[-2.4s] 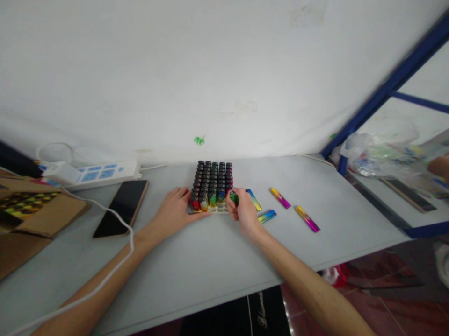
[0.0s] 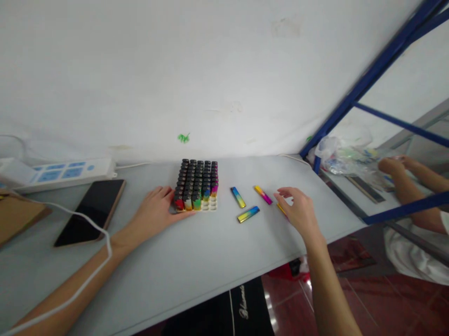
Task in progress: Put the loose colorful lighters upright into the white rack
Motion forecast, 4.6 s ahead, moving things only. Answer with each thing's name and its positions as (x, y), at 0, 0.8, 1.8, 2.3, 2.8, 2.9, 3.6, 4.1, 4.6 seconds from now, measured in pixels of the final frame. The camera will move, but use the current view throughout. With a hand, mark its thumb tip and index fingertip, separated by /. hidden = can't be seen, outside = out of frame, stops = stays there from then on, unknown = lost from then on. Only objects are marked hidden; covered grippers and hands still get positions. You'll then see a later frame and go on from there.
blue and yellow lighter: (248, 215) (248, 215) (251, 205) (225, 187) (231, 195) (229, 196) (219, 202) (212, 199) (206, 201)
pink and yellow lighter: (282, 209) (288, 212) (268, 210) stops
right hand: (276, 192)/(277, 194) (287, 214)/(288, 214) (254, 209)/(255, 203) (226, 174)/(223, 179) (228, 184)/(230, 202) (227, 185)/(228, 203) (209, 195)/(216, 200) (204, 196)/(214, 200) (200, 202)/(208, 205)

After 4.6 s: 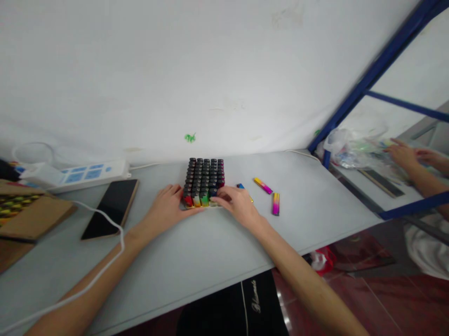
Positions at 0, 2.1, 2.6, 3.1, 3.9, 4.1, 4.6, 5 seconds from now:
blue and yellow lighter: (243, 189) (243, 189) (243, 189) (243, 189) (241, 185) (236, 183) (234, 192) (225, 195)
pink and yellow lighter: (263, 186) (232, 184) (225, 190) (221, 191) stops
right hand: (207, 198)/(215, 202) (224, 184)/(224, 190) (222, 190)/(223, 195) (222, 193)/(224, 197) (237, 187)/(238, 186) (227, 175)/(229, 185) (219, 186)/(232, 203) unknown

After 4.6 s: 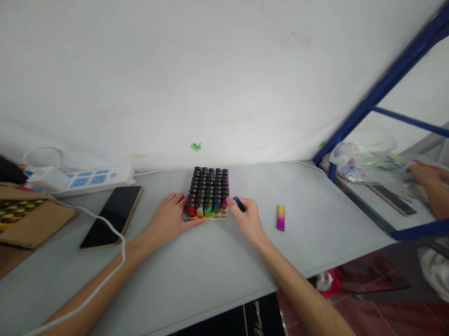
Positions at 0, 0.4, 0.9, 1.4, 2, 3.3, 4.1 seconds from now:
blue and yellow lighter: (239, 204) (231, 207) (220, 211) stops
pink and yellow lighter: (281, 217) (281, 217) (281, 217) (281, 217) (284, 220) (244, 193) (246, 197)

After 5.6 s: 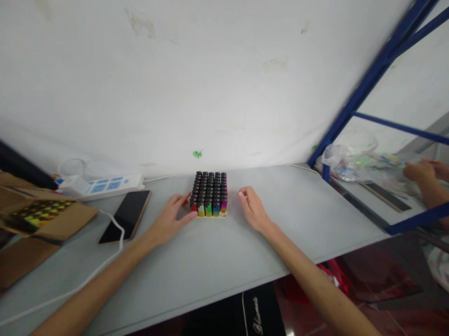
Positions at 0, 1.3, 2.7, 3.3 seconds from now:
white lighter rack section: (208, 203) (213, 206) (211, 203) (203, 195)
white lighter rack section: (210, 181) (212, 184) (220, 186) (247, 193)
left hand: (195, 213)/(193, 200) (190, 179)/(197, 176) (243, 220)/(239, 201) (212, 195)/(213, 186)
right hand: (238, 194)/(237, 199) (234, 173)/(224, 171) (201, 179)/(204, 181) (231, 194)/(235, 187)

